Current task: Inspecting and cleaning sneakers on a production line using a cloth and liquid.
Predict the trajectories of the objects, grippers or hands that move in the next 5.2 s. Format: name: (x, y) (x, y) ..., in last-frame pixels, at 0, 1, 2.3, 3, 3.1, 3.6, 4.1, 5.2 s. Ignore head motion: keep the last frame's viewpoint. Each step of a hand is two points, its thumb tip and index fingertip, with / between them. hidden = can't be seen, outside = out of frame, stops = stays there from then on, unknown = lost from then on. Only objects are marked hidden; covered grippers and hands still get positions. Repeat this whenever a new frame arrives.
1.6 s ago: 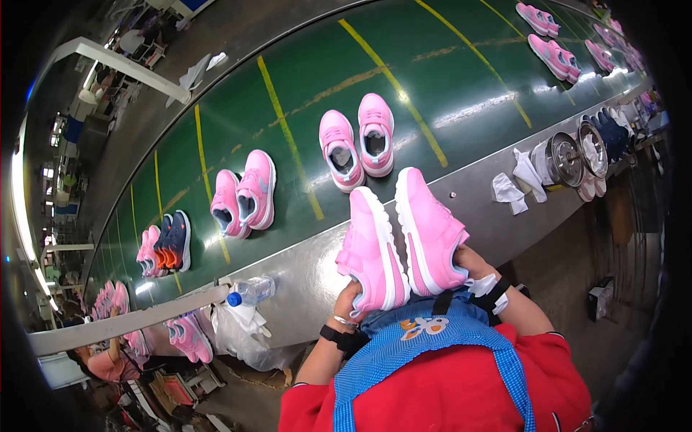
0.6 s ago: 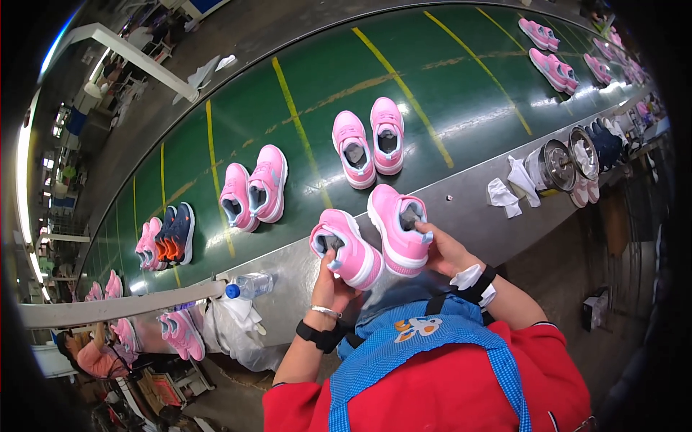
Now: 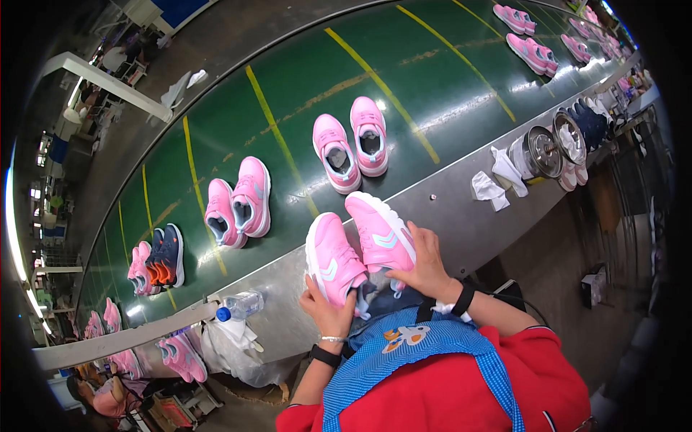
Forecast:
pink sneaker: (333, 260) (317, 276) (330, 277) (342, 255) (340, 256) (335, 277) (338, 264) (398, 19)
pink sneaker: (381, 233) (385, 239) (381, 261) (368, 240) (370, 241) (378, 265) (375, 247) (414, 3)
left hand: (349, 294)/(306, 275) (288, 271)/(304, 266) (304, 287)/(320, 275) (341, 279)/(331, 261) (347, 289)/(330, 263) (351, 314)/(324, 291) (353, 308)/(332, 283) (373, 191)/(352, 164)
right hand: (395, 268)/(412, 225) (404, 213)/(387, 221) (413, 241)/(390, 250) (372, 292)/(378, 273) (371, 297)/(375, 278) (387, 323)/(375, 310) (388, 314)/(377, 298) (423, 42)/(418, 30)

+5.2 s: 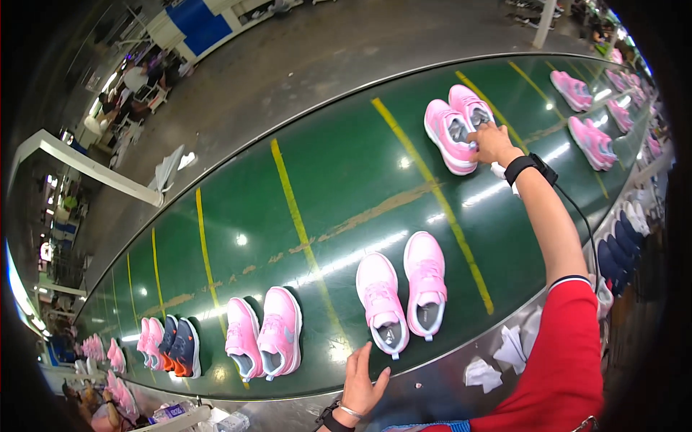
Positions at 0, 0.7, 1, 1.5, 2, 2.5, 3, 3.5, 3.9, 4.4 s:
pink sneaker: (449, 136) (443, 152) stops
pink sneaker: (472, 113) (472, 138) stops
pink sneaker: (382, 302) (378, 305) (360, 334) (337, 358) (327, 370) (316, 381) (298, 411) (299, 418) (306, 419) (299, 421)
pink sneaker: (425, 284) (425, 285) (409, 328) (392, 348) (385, 356) (380, 364) (373, 386) (347, 403) (352, 399) (342, 402)
left hand: (387, 372)/(370, 345) (370, 331)/(368, 316) (346, 352)/(354, 343) (327, 372)/(336, 364) (315, 377)/(328, 365) (302, 385)/(315, 372) (306, 424)/(279, 396) outside/(279, 416) (292, 415)/(293, 399) (283, 412)/(290, 401)
right hand: (473, 167)/(469, 145) (437, 317)/(434, 294) (425, 355)/(412, 336) (406, 374)/(395, 360) (400, 383)/(390, 367) (398, 391)/(389, 373) (410, 403)/(401, 380) (371, 426)/(374, 399) (365, 402)/(364, 379) (348, 410)/(352, 382)

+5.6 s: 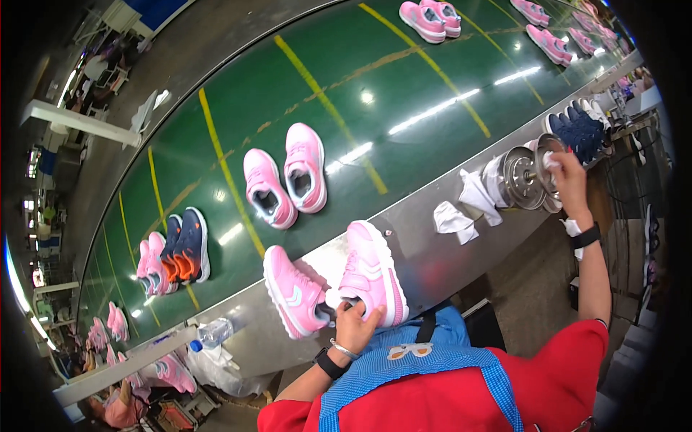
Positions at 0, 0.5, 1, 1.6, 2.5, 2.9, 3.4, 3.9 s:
pink sneaker: (371, 272) (370, 295) (371, 296) (370, 301) (365, 295) stops
small white cloth: (551, 161) (371, 269) (366, 255) (353, 246) (384, 321) (384, 319) (379, 298) (383, 311)
left hand: (381, 308)/(370, 314) (382, 327)/(365, 340) (381, 334)/(363, 346) (380, 336)/(362, 349) (375, 334)/(361, 348) stops
right hand: (553, 170)/(552, 161) (378, 276)/(376, 271) (373, 266)/(374, 265) (356, 246)/(358, 244) (390, 326)/(386, 320) (387, 319)/(385, 316) (386, 306)/(384, 303) (388, 318)/(385, 314)

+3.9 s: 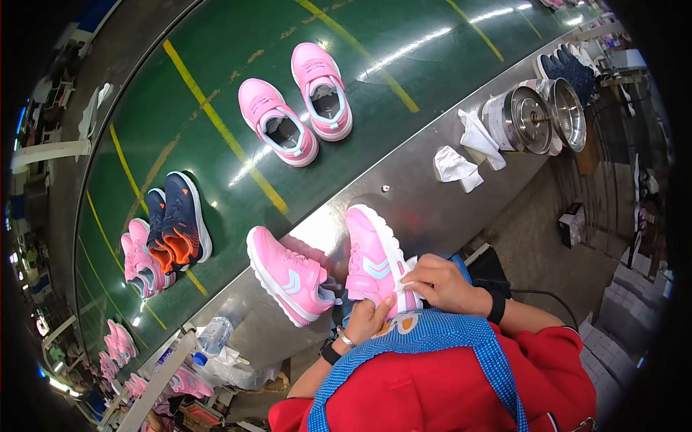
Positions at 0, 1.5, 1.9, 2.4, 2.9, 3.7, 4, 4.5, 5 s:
pink sneaker: (376, 259) (341, 240) (346, 233) (339, 238) (340, 239) (344, 243) (338, 239) (343, 245) (343, 252)
small white cloth: (405, 275) (532, 128) (525, 178) (380, 248) (374, 235) (331, 204) (365, 234) (409, 281) (403, 286)
left hand: (391, 298)/(379, 317) (367, 266)/(358, 280) (369, 259)/(364, 281) (367, 263)/(366, 284) (368, 265)/(364, 288) (369, 264)/(363, 288) (364, 262)/(360, 285) (351, 267)/(352, 293) (348, 275)/(341, 300)
right hand: (411, 282)/(408, 278) (538, 133)/(538, 130) (531, 167)/(529, 159) (381, 246)/(382, 243) (379, 240)/(381, 239) (343, 208)/(339, 202) (373, 247)/(368, 241) (413, 287)/(410, 284) (412, 284)/(407, 280)

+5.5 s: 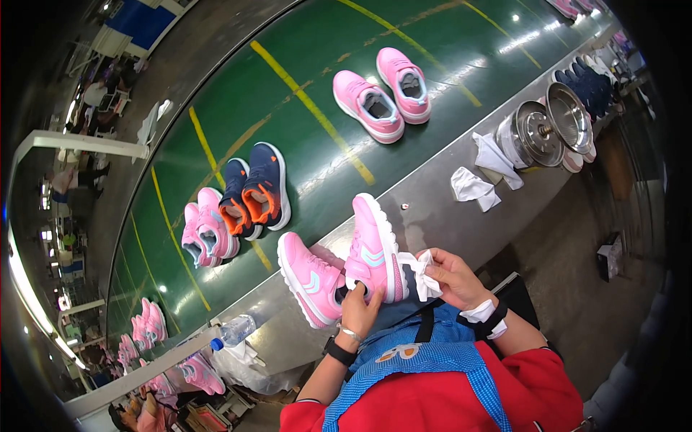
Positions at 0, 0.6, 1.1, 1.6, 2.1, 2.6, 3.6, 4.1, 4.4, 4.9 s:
pink sneaker: (375, 248) (355, 264) (355, 264) (355, 264) (355, 264) (355, 264) (357, 261) (358, 262) (359, 261) (365, 259)
small white cloth: (419, 273) (308, 345) (278, 351) (236, 333) (259, 329) (374, 298) (376, 289) (379, 284) (380, 289) (385, 287)
left hand: (380, 289)/(366, 294) (308, 325)/(309, 321) (254, 339)/(232, 344) (249, 329)/(223, 317) (239, 332)/(233, 320) (245, 331)/(227, 329) (378, 296)/(355, 292) (379, 297)/(355, 291) stops
right hand: (426, 267)/(417, 261) (326, 334)/(322, 329) (293, 333)/(291, 332) (253, 326)/(247, 316) (265, 324)/(263, 322) (389, 297)/(384, 286) (394, 288)/(387, 280) (393, 288)/(388, 277) (395, 293)/(391, 280) (397, 292)/(392, 273)

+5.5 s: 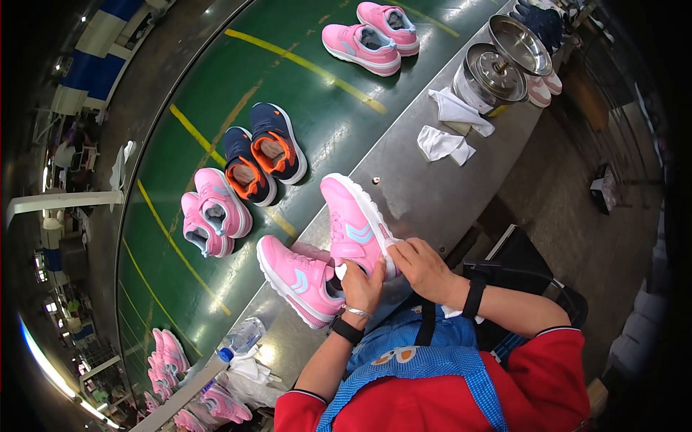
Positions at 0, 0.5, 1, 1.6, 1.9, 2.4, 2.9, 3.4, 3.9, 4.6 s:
pink sneaker: (299, 281) (299, 281) (299, 281) (299, 281) (299, 281) (298, 276) (289, 273) (348, 260) (291, 12) (292, 8)
pink sneaker: (357, 225) (359, 229) (352, 234) (344, 235) (349, 242) (353, 260) (353, 260) (376, 228) outside outside
small white cloth: (390, 244) (385, 216) (356, 206) (378, 270) (424, 292) (549, 59) (533, 53) (533, 53) hidden hidden
left hand: (382, 259)/(358, 261) (378, 261)/(355, 259) (372, 265)/(352, 254) (372, 264)/(353, 262) (383, 261)/(364, 256) (362, 304)/(330, 287) (308, 300)/(271, 289) (337, 273)/(328, 255) (325, 262)/(315, 250) (323, 164)/(309, 149)
right hand: (402, 264)/(390, 246) (392, 226)/(385, 215) (370, 211)/(362, 203) (393, 273)/(383, 270) (436, 292)/(427, 291) (534, 59)/(532, 54) (447, 227)/(437, 201) (374, 308)/(369, 275) (317, 15)/(309, 4) (397, 33)/(407, 24)

